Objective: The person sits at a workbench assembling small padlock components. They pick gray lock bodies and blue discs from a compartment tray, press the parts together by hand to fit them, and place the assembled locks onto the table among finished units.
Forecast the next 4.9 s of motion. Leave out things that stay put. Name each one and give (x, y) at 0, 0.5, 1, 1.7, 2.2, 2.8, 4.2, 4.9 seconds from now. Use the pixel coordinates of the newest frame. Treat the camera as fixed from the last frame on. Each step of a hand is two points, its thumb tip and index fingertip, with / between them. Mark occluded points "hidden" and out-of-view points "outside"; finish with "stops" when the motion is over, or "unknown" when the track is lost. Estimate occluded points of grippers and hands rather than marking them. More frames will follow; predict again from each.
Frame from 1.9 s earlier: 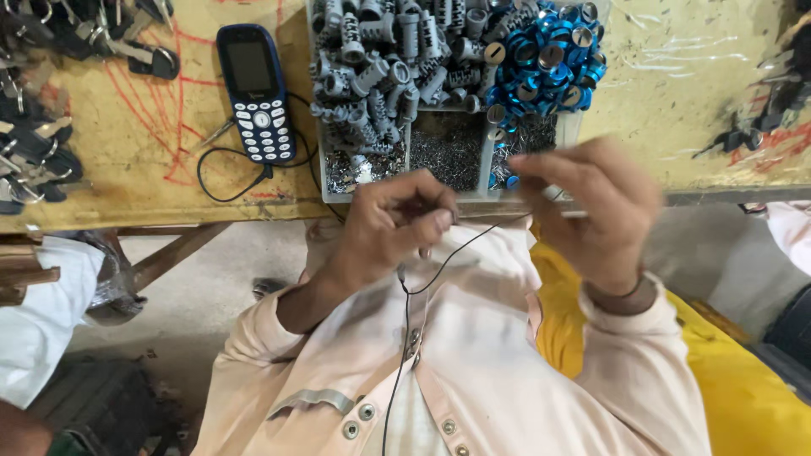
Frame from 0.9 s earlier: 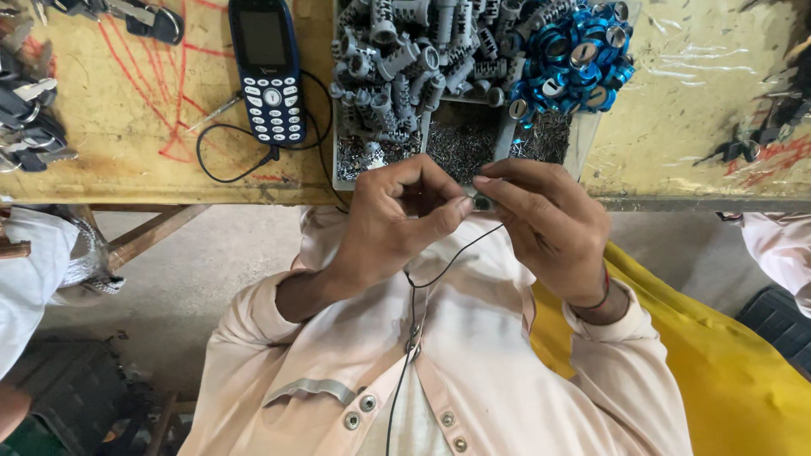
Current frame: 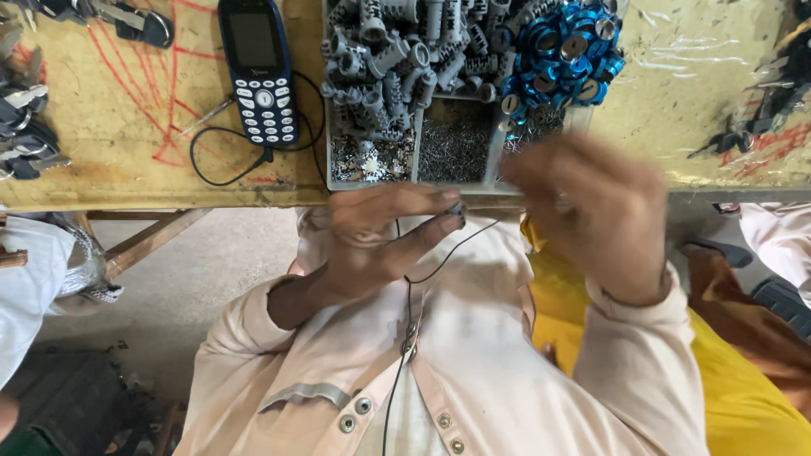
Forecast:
gray lock cylinder: (456, 212) (461, 205) (465, 199) (419, 213) (378, 225) (433, 201) (680, 86) (680, 86)
blue lock cap: hidden hidden (504, 188) (445, 211) (392, 232) (448, 201) (669, 97) (669, 97)
pair of black keys on a ring: hidden hidden hidden hidden hidden (712, 163) (648, 125) (648, 125)
left hand: (452, 221)/(452, 206) (452, 205)/(456, 201) (444, 215)/(467, 199) (447, 247)/(464, 219) (409, 235)/(415, 214) (460, 199)/(474, 176) (373, 172)/(367, 165) (390, 181)/(383, 166)
right hand: (496, 173)/(503, 160) (525, 66)/(528, 48) (519, 198)/(509, 170) (452, 235)/(456, 186) unknown

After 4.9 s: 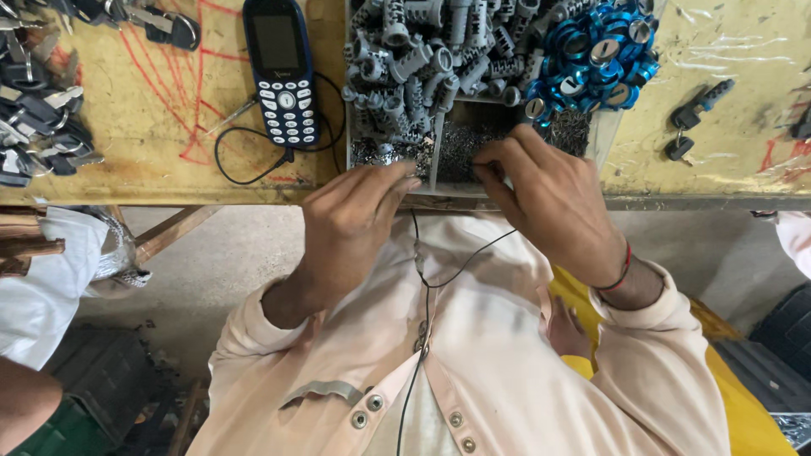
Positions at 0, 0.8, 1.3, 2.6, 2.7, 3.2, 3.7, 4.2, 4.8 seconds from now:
small metal shutter plate: hidden (424, 176) hidden hidden hidden hidden (492, 195) (486, 192) (479, 193)
left hand: (411, 184)/(405, 170) (411, 172)/(421, 158) (364, 210)/(375, 190) (378, 185)/(386, 172) (378, 187)/(385, 177) (404, 209)/(418, 184) (480, 199)/(490, 179) (477, 195)/(479, 182) (470, 198)/(474, 188)
right hand: (482, 176)/(487, 164) (489, 166)/(495, 154) (488, 169)/(493, 155) (495, 169)/(497, 154) (498, 166)/(497, 151) (504, 168)/(508, 165) (508, 193)/(495, 191) (497, 186)/(509, 171) (495, 194)/(493, 174)

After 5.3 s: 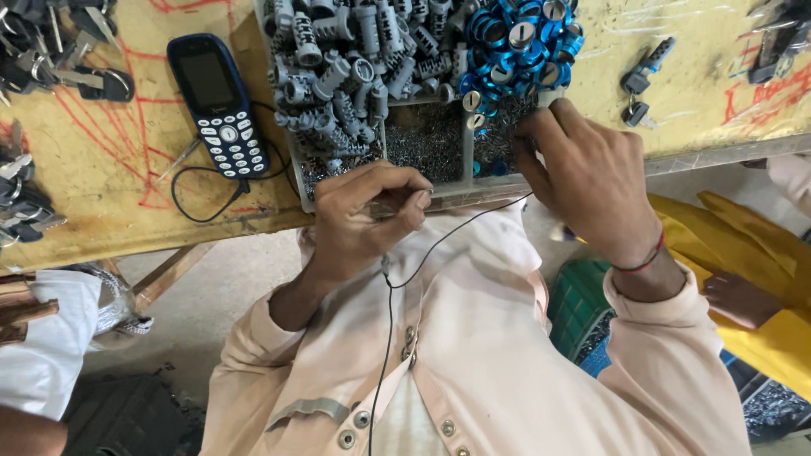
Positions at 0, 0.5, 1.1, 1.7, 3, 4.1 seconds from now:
small metal shutter plate: (428, 193) (458, 202) (453, 206) (449, 212) (442, 210) hidden
left hand: (425, 196)/(424, 182) (444, 206)/(451, 193) (440, 210)/(445, 198) (440, 215)/(442, 204) (433, 216)/(438, 210) (438, 210)/(429, 212)
right hand: (521, 153)/(527, 144) (464, 215)/(470, 201) (460, 213)/(465, 204) (458, 211)/(461, 204) (439, 83)/(428, 57) (481, 195)/(448, 185)

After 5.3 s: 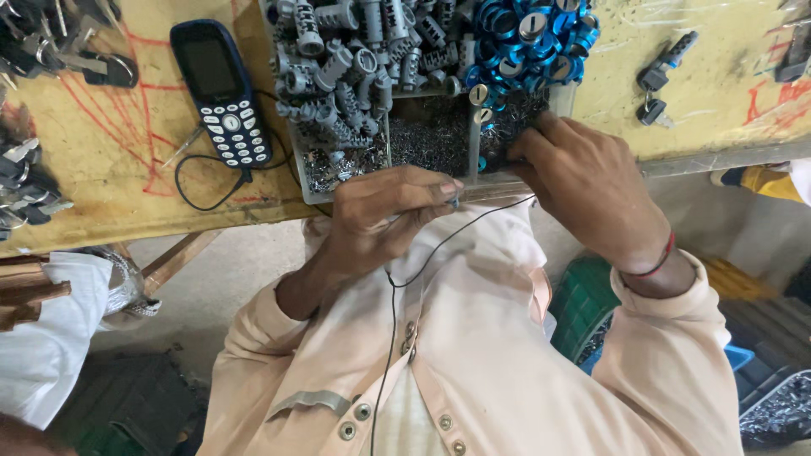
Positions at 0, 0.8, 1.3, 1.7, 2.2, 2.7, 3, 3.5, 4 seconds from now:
gray lock cylinder: (684, 43) (684, 43) (684, 43) (684, 43) (614, 86) (537, 134) (544, 169) (537, 149) (439, 173)
blue lock cap: (672, 58) (672, 58) (672, 58) (672, 58) (604, 102) (529, 149) (531, 181) (529, 167) (451, 184)
pair of black keys on a ring: (651, 95) (651, 95) (651, 95) (651, 95) (584, 137) (517, 180) (511, 206) (523, 198) (477, 201)
gray lock cylinder: (454, 198) (470, 204) (459, 214) (458, 199) (456, 179) (464, 196) (456, 198) (462, 224) (448, 216)
blue lock cap: hidden (496, 195) (468, 214) (469, 199) (471, 177) (475, 194) (468, 195) (480, 225) (460, 215)
left hand: (448, 208)/(447, 194) (456, 217)/(457, 213) (456, 232)/(455, 223) (477, 248)/(488, 215) (455, 188)/(465, 160) (457, 206)/(466, 174) (458, 217)/(461, 186) (472, 236)/(477, 212) (455, 229)/(453, 204)
right hand: (517, 170)/(522, 156) (509, 204)/(495, 179) (488, 215)/(493, 181) (489, 234)/(500, 180) (672, 118)/(693, 111) (515, 183)/(547, 179) (506, 202)/(525, 207) (533, 197)/(529, 192) (456, 228)/(485, 193)

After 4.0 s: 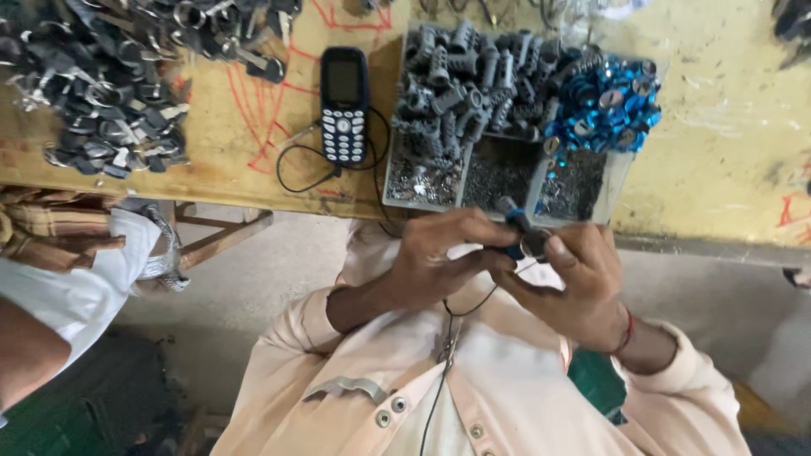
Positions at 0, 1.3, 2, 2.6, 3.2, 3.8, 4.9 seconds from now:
gray lock cylinder: (508, 208) (508, 180) hidden hidden hidden hidden hidden
blue lock cap: (516, 219) (516, 188) hidden hidden hidden hidden hidden
pair of black keys on a ring: (532, 241) (526, 213) hidden hidden hidden hidden hidden
gray lock cylinder: (502, 250) (509, 229) hidden hidden hidden hidden hidden
blue lock cap: (513, 251) (517, 232) hidden hidden hidden hidden hidden
left hand: (505, 264)/(511, 239) (513, 244)/(512, 213) (424, 204)/(427, 191) (432, 216)/(424, 207) (496, 215)/(505, 191) (488, 234)/(493, 224) (504, 232)/(512, 223)
right hand: (500, 267)/(542, 235) (508, 256)/(548, 222) (507, 215)/(519, 206) (507, 198)/(512, 187) (525, 206)/(513, 207) (512, 220)/(517, 203) (519, 236)/(530, 229)

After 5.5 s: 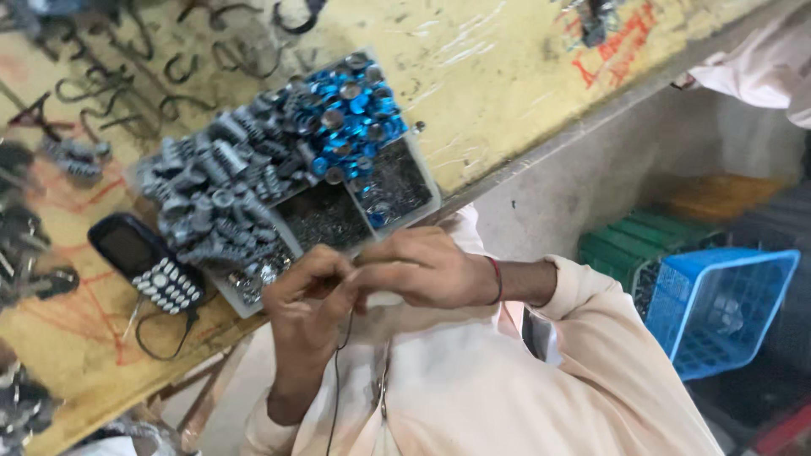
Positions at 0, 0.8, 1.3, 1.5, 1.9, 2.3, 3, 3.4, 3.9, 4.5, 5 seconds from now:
gray lock cylinder: hidden hidden hidden hidden (297, 151) (367, 248) (366, 256) (366, 273) (367, 266) (382, 255) hidden
left hand: (349, 280)/(348, 279) (296, 314)/(298, 296) (344, 281)/(350, 275) (349, 279)/(353, 274) (350, 281)/(353, 275) (356, 268)/(357, 264) (358, 266)/(353, 267) (372, 284)/(360, 269) (367, 280)/(358, 268) (379, 276)/(372, 270) (395, 293)/(371, 259)
right hand: (376, 283)/(363, 272) (341, 315)/(313, 282) (337, 162)/(324, 147) (298, 133)/(281, 118) (311, 157)/(298, 146) (372, 255)/(362, 233) (402, 242)/(360, 247) (397, 260)/(379, 233) (415, 182)/(414, 175) (409, 243)/(398, 235) (386, 274)/(382, 236)

